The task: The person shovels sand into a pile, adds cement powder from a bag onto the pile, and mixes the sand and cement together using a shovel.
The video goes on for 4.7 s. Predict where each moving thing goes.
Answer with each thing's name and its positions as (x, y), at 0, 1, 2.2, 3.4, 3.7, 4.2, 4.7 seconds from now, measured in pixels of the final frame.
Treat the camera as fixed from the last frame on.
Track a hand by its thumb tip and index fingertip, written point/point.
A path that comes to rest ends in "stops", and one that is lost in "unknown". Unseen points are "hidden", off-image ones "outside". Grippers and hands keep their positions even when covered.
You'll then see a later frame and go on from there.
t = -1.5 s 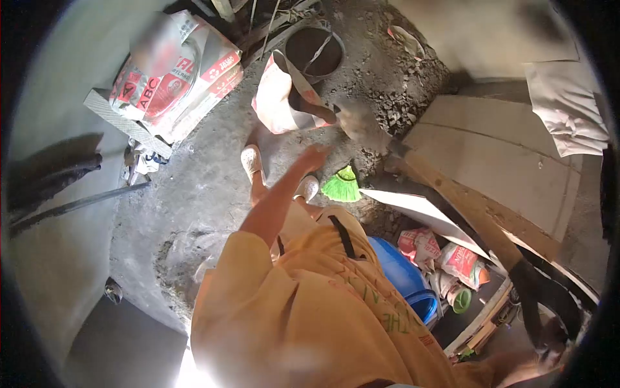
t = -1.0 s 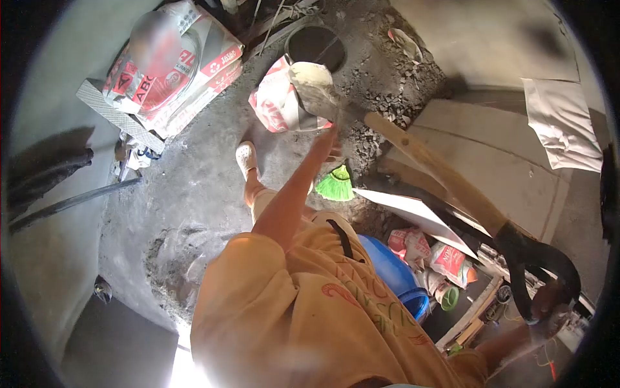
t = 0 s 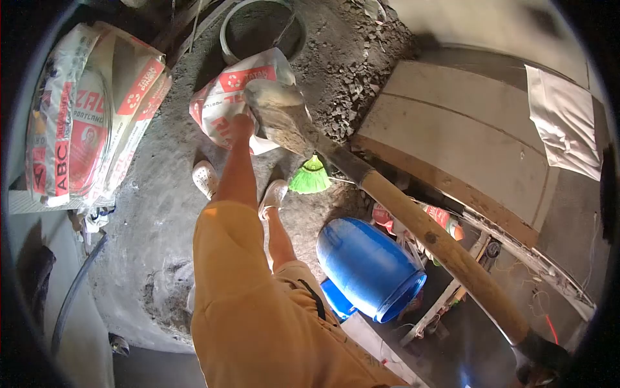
wooden-shaft shovel with black D-grip: (402, 206) (411, 181) (363, 156) (350, 62) (347, 73) (356, 91) (356, 87)
open red-and-white cement bag: (237, 102) (238, 106) (240, 98) (238, 92) (231, 99) (228, 113) (264, 84)
left hand: (256, 119)/(246, 122) (227, 142)/(226, 147) (220, 132)/(225, 140) (265, 103)/(265, 104) (244, 117)/(245, 121) (231, 126)/(231, 135) (298, 92)/(293, 100)

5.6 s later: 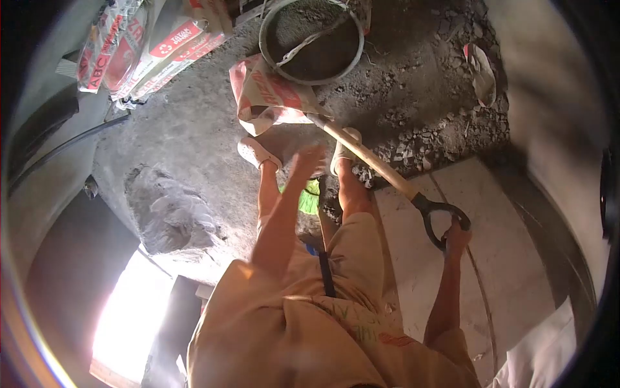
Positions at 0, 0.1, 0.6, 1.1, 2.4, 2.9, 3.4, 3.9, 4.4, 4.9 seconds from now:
wooden-shaft shovel with black D-grip: (368, 158) (370, 160) (370, 149) (382, 156) (398, 168) (404, 179) (411, 185) (428, 195) (432, 210) (268, 203)
left hand: (321, 144)/(321, 150) (329, 124)/(343, 131) (340, 116)/(340, 119) (357, 124)/(357, 129) (377, 136)/(376, 140) (388, 150)/(384, 151) (399, 159)/(394, 162) (430, 174)/(420, 176) (423, 181)/(418, 186) (235, 200)/(239, 203)
right hand: (455, 217)/(453, 220) (456, 215)/(454, 219) (462, 196)/(461, 202) (486, 211)/(485, 214) (519, 233)/(518, 237) (519, 248)/(517, 257) (519, 253)/(517, 260) (530, 269)/(527, 276) (547, 288)/(542, 290) (488, 267)/(489, 255)

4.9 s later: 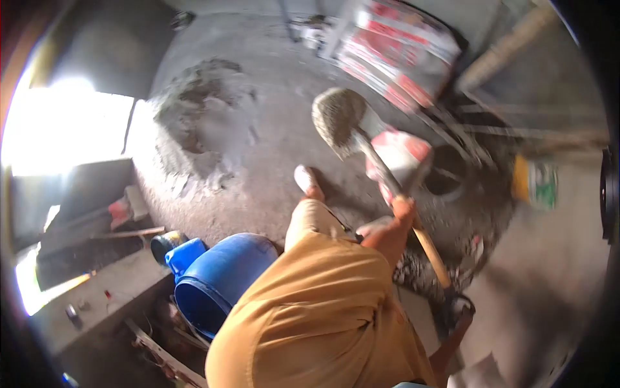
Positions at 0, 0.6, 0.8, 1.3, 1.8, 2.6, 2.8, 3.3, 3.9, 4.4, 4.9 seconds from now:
wooden-shaft shovel with black D-grip: (407, 215) (268, 115) (233, 95) (158, 73) (134, 82) (124, 92) (130, 85) (177, 44) (263, 37) (223, 59) (173, 66)
left hand: (411, 200)/(407, 202) (264, 103)/(265, 107) (224, 88)/(223, 90) (164, 76)/(163, 78) (146, 82)/(150, 84) (132, 93)/(134, 93) (138, 91)/(141, 91) (159, 59)/(164, 59) (269, 37)/(270, 38) (219, 59)/(219, 59) (166, 68)/(168, 69)
right hand: (467, 306)/(465, 305) (373, 147)/(375, 155) (321, 84)/(324, 90) (173, 36)/(176, 35) (123, 59)/(125, 55) (119, 77)/(115, 72) (126, 66)/(120, 62) (225, 12)/(228, 9) outside/(289, 5) (256, 33)/(256, 35) (213, 25)/(216, 26)

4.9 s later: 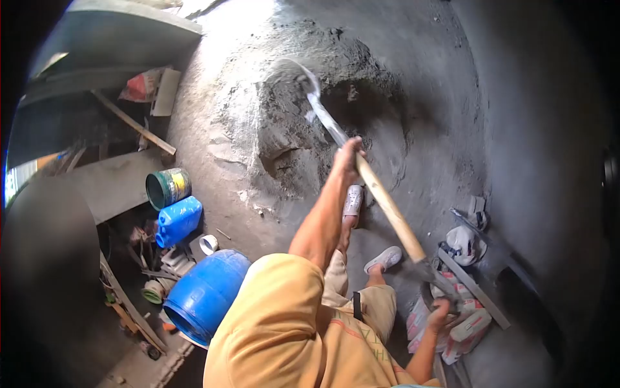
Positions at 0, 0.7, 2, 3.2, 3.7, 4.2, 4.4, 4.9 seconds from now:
wooden-shaft shovel with black D-grip: (368, 178) (419, 270) (337, 217) (331, 288) (317, 258) (288, 248) (277, 237) (292, 268)
left hand: (359, 139)/(358, 146) (420, 240)/(419, 244) (336, 180)/(337, 188) (327, 272)/(327, 277) (312, 242)/(311, 246) (287, 223)/(285, 226) (275, 207)/(271, 211) (279, 244)/(283, 249)
right hand: (438, 301)/(436, 304) (442, 351)/(437, 354) (388, 343)/(382, 346) (390, 338)/(395, 337) (369, 309)/(370, 311) (329, 312)/(328, 315) (321, 305)/(319, 308) (368, 320)/(371, 318)

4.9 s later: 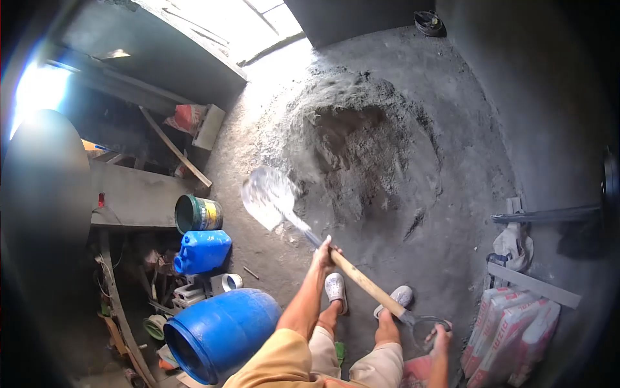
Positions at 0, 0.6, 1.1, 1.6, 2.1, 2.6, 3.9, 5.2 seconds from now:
wooden-shaft shovel with black D-grip: (342, 263) (347, 261) (313, 233) (316, 198) (358, 277) (370, 289) (308, 239) (314, 214)
left hand: (328, 236)/(331, 245) (333, 253)/(337, 255) (310, 216)/(309, 220) (312, 175)/(306, 175) (351, 247)/(350, 256) (374, 273)/(372, 277) (294, 221)/(297, 224) (308, 191)/(304, 193)
right hand: (438, 325)/(441, 323) (424, 255)/(431, 253) (368, 287)/(370, 290) (376, 293)/(373, 295) (430, 353)/(428, 361) (410, 381)/outside (391, 298)/(395, 295) (375, 284)/(377, 283)

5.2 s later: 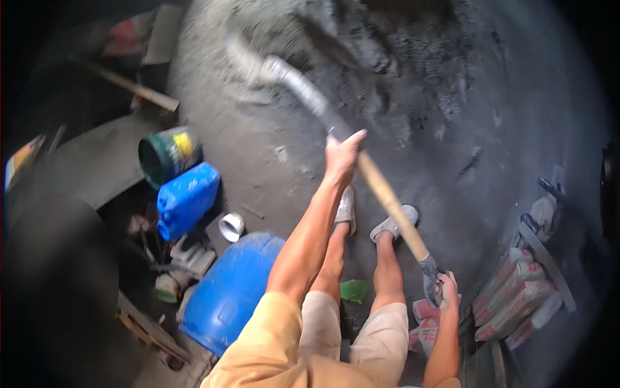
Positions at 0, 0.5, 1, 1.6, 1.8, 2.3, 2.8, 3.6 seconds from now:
wooden-shaft shovel with black D-grip: (366, 167) (329, 184) (310, 137) (324, 114) (341, 149) (427, 279) (405, 205) (448, 168)
left hand: (364, 134)/(352, 133) (305, 168)/(311, 170) (306, 111)/(303, 115) (317, 63)/(304, 60) (319, 89)/(316, 98) (447, 248)/(441, 252) (418, 166)/(413, 170) (405, 10)/(403, 30)
right hand: (444, 275)/(445, 271) (447, 190)/(449, 183) (390, 231)/(395, 228) (402, 257)/(398, 251) (445, 270)/(445, 265) (421, 381)/(414, 385) (402, 328)/(393, 334) (401, 376)/(417, 371)

